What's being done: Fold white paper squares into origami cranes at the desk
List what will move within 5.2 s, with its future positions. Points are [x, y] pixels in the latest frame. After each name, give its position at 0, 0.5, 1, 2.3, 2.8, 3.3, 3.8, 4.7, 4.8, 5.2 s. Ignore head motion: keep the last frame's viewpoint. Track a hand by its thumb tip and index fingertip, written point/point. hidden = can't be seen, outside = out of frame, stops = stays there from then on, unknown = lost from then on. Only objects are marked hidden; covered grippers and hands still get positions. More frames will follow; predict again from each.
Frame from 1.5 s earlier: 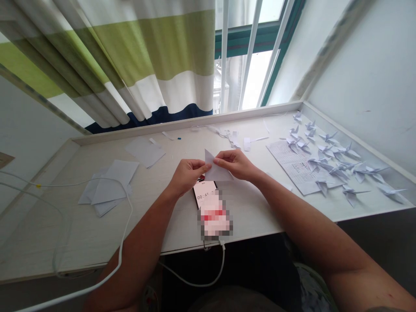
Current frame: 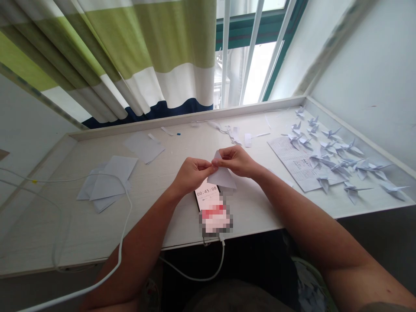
white origami paper square: [222, 176] [224, 177] [222, 173] [219, 174] [217, 165] [216, 157] [212, 153] [206, 148] [204, 147] [202, 146]
left hand: [221, 166]/[218, 172] [222, 167]/[219, 173] [221, 166]/[219, 171] [221, 163]/[219, 164] [219, 160]/[216, 162] [216, 158]/[215, 163] [213, 154]/[212, 161] [207, 149]/[208, 155] [206, 148]/[206, 154] [203, 146]/[203, 152]
right hand: [211, 163]/[223, 166] [216, 152]/[216, 160] [224, 139]/[217, 153] [215, 151]/[215, 155] [215, 152]/[217, 157] [216, 150]/[221, 159] [215, 152]/[221, 162] stops

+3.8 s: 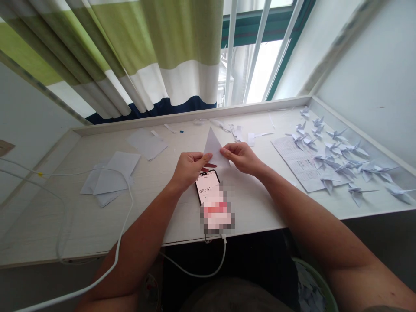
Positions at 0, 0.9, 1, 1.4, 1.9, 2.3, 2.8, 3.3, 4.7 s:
white origami paper square: [215, 151] [209, 146] [207, 145] [205, 143] [201, 142] [206, 146] [214, 145] [213, 147] [209, 146]
left hand: [216, 152]/[215, 159] [211, 147]/[212, 153] [210, 145]/[210, 152] [207, 144]/[206, 150] [203, 142]/[202, 152] [208, 145]/[209, 148] [208, 149]/[207, 143] [209, 149]/[203, 143] [205, 150]/[200, 142]
right hand: [219, 150]/[224, 160] [217, 152]/[224, 161] [217, 152]/[223, 163] [219, 151]/[225, 163] [230, 139]/[230, 146] [214, 160]/[207, 150] [226, 140]/[218, 145] [222, 144]/[227, 148] [221, 146]/[220, 143]

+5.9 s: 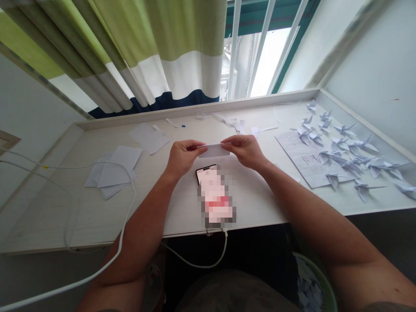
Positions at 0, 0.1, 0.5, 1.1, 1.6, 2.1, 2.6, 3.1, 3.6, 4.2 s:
white origami paper square: [213, 150] [213, 151] [215, 151] [217, 155] [218, 157] [209, 139] [220, 136] [216, 138] [214, 142] [216, 144]
left hand: [210, 148]/[206, 145] [209, 147]/[206, 146] [212, 147]/[207, 147] [214, 147]/[212, 150] [216, 149]/[214, 153] [201, 133]/[202, 139] [216, 143]/[214, 145] [209, 141]/[201, 128] [210, 144]/[205, 134] [208, 142]/[206, 139]
right hand: [221, 145]/[220, 144] [221, 144]/[220, 145] [222, 144]/[222, 145] [219, 147]/[219, 152] [220, 147]/[221, 152] [221, 139]/[219, 150] [221, 140]/[222, 135] [224, 138]/[225, 129] [223, 139]/[222, 135] [225, 138]/[223, 140]

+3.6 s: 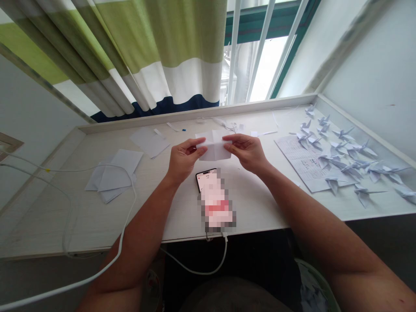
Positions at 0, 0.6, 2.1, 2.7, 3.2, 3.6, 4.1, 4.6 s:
white origami paper square: [214, 146] [215, 149] [214, 154] [216, 158] stops
left hand: [209, 148]/[205, 139] [208, 147]/[206, 144] [210, 148]/[208, 149] [216, 155]/[213, 157] [217, 155]/[213, 156] [215, 155]/[213, 156] [213, 154]/[215, 156] [216, 153]/[211, 152]
right hand: [223, 144]/[222, 139] [224, 143]/[223, 144] [220, 149]/[222, 154] [217, 154]/[216, 157] [218, 154]/[220, 157] [218, 154]/[219, 158] [219, 156]/[216, 158] [216, 154]/[213, 156]

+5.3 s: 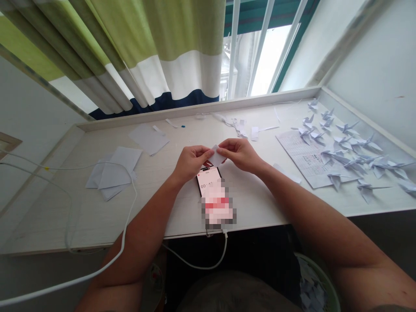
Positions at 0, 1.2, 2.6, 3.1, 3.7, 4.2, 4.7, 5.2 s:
white origami paper square: [216, 156] [215, 150] [210, 144] [216, 148] [211, 145] [208, 142] [205, 141] [211, 144]
left hand: [219, 150]/[215, 154] [213, 143]/[214, 150] [215, 145]/[213, 148] [221, 153]/[217, 154] [218, 148]/[217, 151] [212, 143]/[212, 147] [209, 141]/[211, 148] [217, 149]/[217, 150]
right hand: [215, 150]/[216, 152] [209, 140]/[213, 148] [214, 140]/[217, 150] [217, 138]/[218, 147] [213, 141]/[223, 154] [218, 138]/[212, 131] [215, 148]/[207, 140] [215, 143]/[218, 147]

